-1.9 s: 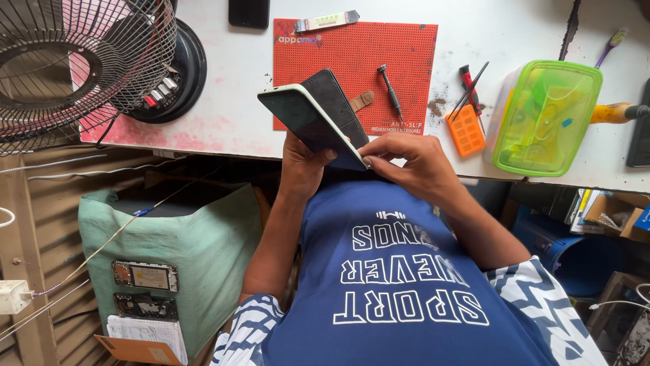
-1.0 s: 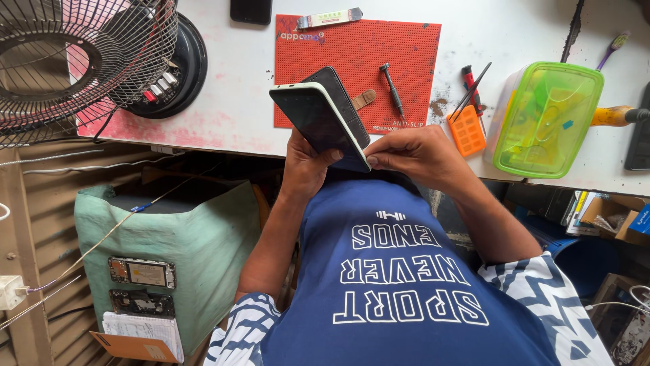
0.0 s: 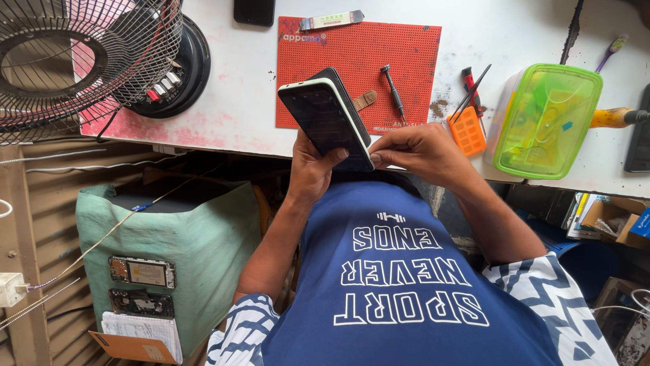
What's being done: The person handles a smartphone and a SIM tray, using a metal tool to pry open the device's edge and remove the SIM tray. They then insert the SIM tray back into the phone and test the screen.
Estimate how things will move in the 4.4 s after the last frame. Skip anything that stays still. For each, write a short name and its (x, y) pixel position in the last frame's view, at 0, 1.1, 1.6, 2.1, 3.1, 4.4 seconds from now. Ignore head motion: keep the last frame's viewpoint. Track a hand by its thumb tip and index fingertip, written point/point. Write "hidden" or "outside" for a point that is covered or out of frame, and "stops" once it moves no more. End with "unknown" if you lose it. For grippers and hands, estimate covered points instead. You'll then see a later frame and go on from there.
smartphone with pale green frame: (327, 123) (328, 117) (400, 136) (391, 185) (399, 196) (396, 196)
left hand: (346, 151)/(330, 122) (344, 142)/(330, 121) (327, 164)/(344, 143) (382, 162)/(389, 147) (382, 174)/(390, 166) (378, 177)/(387, 167)
right hand: (375, 156)/(370, 153) (375, 143)/(370, 142) (433, 109)/(435, 90) (414, 147)/(414, 127) (419, 164)/(421, 142) (419, 166)/(421, 143)

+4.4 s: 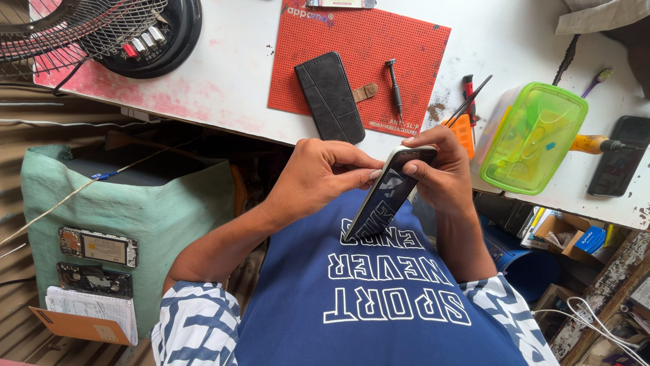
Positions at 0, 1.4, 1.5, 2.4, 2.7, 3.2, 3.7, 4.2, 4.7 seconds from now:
smartphone with pale green frame: (386, 194) (387, 193) (389, 193) (322, 161) (315, 209) (350, 201) (367, 214) stops
flat metal pry tool: (341, 3) (341, 3) (341, 3) (341, 3) outside (423, 163) (427, 193) (426, 184) (419, 179)
left hand: (372, 173)/(382, 164) (377, 164)/(384, 159) (374, 166)/(383, 162) (321, 162)/(324, 142) (332, 199)/(322, 193) (356, 211)/(332, 204) (368, 225)/(341, 217) (368, 225)/(343, 217) (369, 227)/(347, 219)
right hand: (411, 166)/(416, 143) (405, 169)/(413, 148) (407, 170)/(416, 149) (364, 30)/(363, 10) (363, 3)/outside (402, 191)/(414, 170) (400, 221)/(410, 196) stops

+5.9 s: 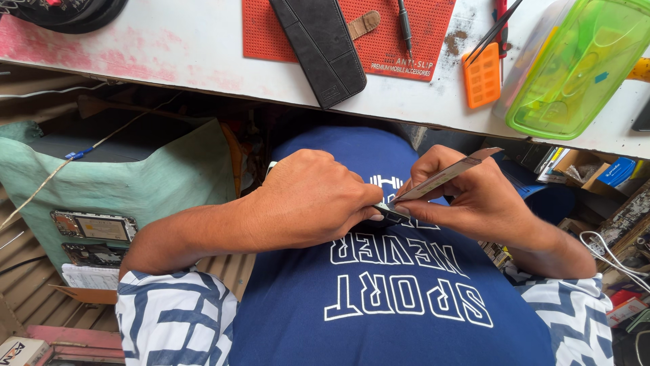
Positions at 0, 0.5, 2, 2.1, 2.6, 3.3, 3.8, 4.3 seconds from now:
smartphone with pale green frame: (379, 208) (377, 207) (385, 206) (387, 208) (393, 210) (388, 207) (379, 206) (369, 144)
flat metal pry tool: (446, 176) (434, 190) (501, 216) (478, 204) (455, 192) (438, 215) (397, 255) (463, 23)
left hand: (375, 222)/(357, 208) (374, 221)/(355, 206) (382, 222)/(352, 209) (384, 223)/(354, 210) (367, 217)/(361, 211) (377, 217)/(359, 203) (382, 208)/(357, 200) (365, 121)/(366, 124)
right hand: (407, 211)/(415, 193) (403, 212)/(414, 193) (429, 220)/(428, 204) (420, 215)/(420, 198) (420, 213)/(419, 197) (417, 218)/(411, 200) (404, 216)/(403, 207) (443, 66)/(474, 38)

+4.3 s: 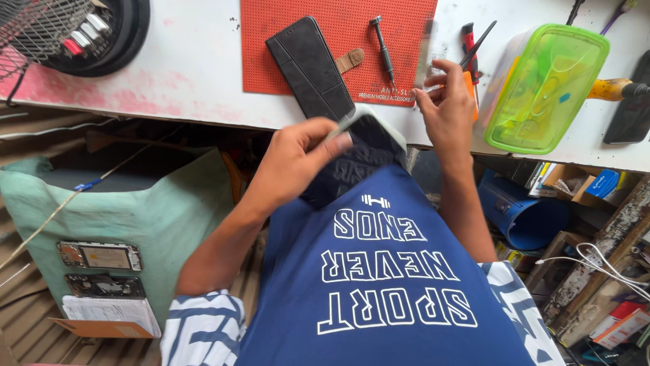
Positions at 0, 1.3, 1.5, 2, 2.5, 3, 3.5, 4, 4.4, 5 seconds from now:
smartphone with pale green frame: (353, 161) (378, 62) (389, 56) (435, 47) (442, 56) (361, 111) (437, 80) (441, 80) (439, 85) (423, 95)
flat metal pry tool: (425, 56) (454, 43) stops
left hand: (348, 141)/(350, 144) (338, 21)/(348, 8) (333, 21)/(341, 11) (375, 99)/(387, 69) (375, 112)/(385, 89) (362, 120)/(369, 106) (370, 140)/(375, 120) (369, 138)/(374, 123) (364, 135)/(372, 122) (358, 140)/(363, 134)
right hand: (415, 92)/(438, 67) (381, 67)/(388, 45) (392, 64)/(398, 44) (443, 58)/(448, 36) (448, 69)/(453, 46) (374, 124)/(383, 89) (445, 96)/(451, 64) (448, 99)/(459, 66) (442, 101)/(456, 70) (425, 108)/(437, 81)

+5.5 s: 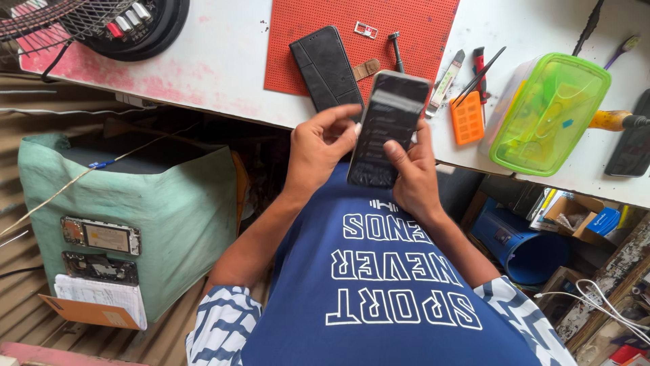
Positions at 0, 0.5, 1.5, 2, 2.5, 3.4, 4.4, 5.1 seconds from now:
smartphone with pale green frame: (387, 129) (376, 150) (377, 172) (374, 175) (414, 184) (405, 161) (349, 37) (413, 33)
flat metal pry tool: (445, 82) (445, 82) (445, 82) (445, 82) (445, 82) (445, 82) (444, 75) (560, 153)
left hand: (358, 128)/(358, 108) (347, 110)/(359, 89) (347, 135)/(373, 110) (329, 136)/(352, 125) (359, 178)/(371, 172) (366, 169)/(378, 151) (363, 71)/(353, 20) (443, 69)/(403, 19)
right hand: (388, 143)/(398, 115) (381, 160)/(383, 129) (389, 180)/(380, 156) (389, 176)/(393, 154) (422, 159)/(429, 140) (414, 110)/(417, 107) (433, 105)/(448, 82) (472, 128)/(505, 129)

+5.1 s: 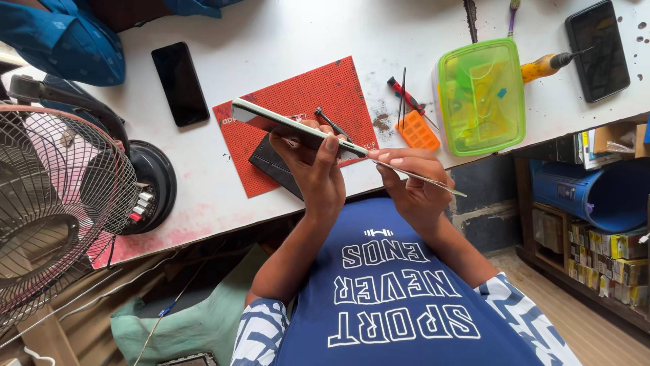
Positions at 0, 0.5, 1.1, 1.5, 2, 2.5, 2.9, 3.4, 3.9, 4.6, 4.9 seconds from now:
smartphone with pale green frame: (299, 129) (300, 142) (319, 137) (330, 144) (332, 146) (335, 149) (336, 155) (344, 170) (338, 225) stops
flat metal pry tool: (418, 177) (422, 206) (453, 159) (456, 153) (451, 161) (440, 150) (436, 144) (431, 135) (406, 182) (414, 239) (434, 255)
left hand: (334, 139)/(288, 122) (351, 148)/(284, 128) (355, 159)/(302, 132) (363, 165)/(325, 142) (367, 167)/(329, 146) (368, 169)/(334, 149) (368, 175)/(339, 157) (374, 190)/(354, 169) (320, 209)/(327, 200) (317, 209)/(313, 200) (317, 203)/(312, 197)
right hand: (379, 167)/(397, 160) (384, 176)/(393, 171) (396, 170)/(412, 154) (394, 164)/(412, 149) (391, 165)/(410, 153) (392, 163)/(405, 150) (389, 163)/(398, 145) (387, 158)/(395, 144) (389, 203)/(384, 190) (414, 248)/(408, 230) (417, 279)/(405, 271)

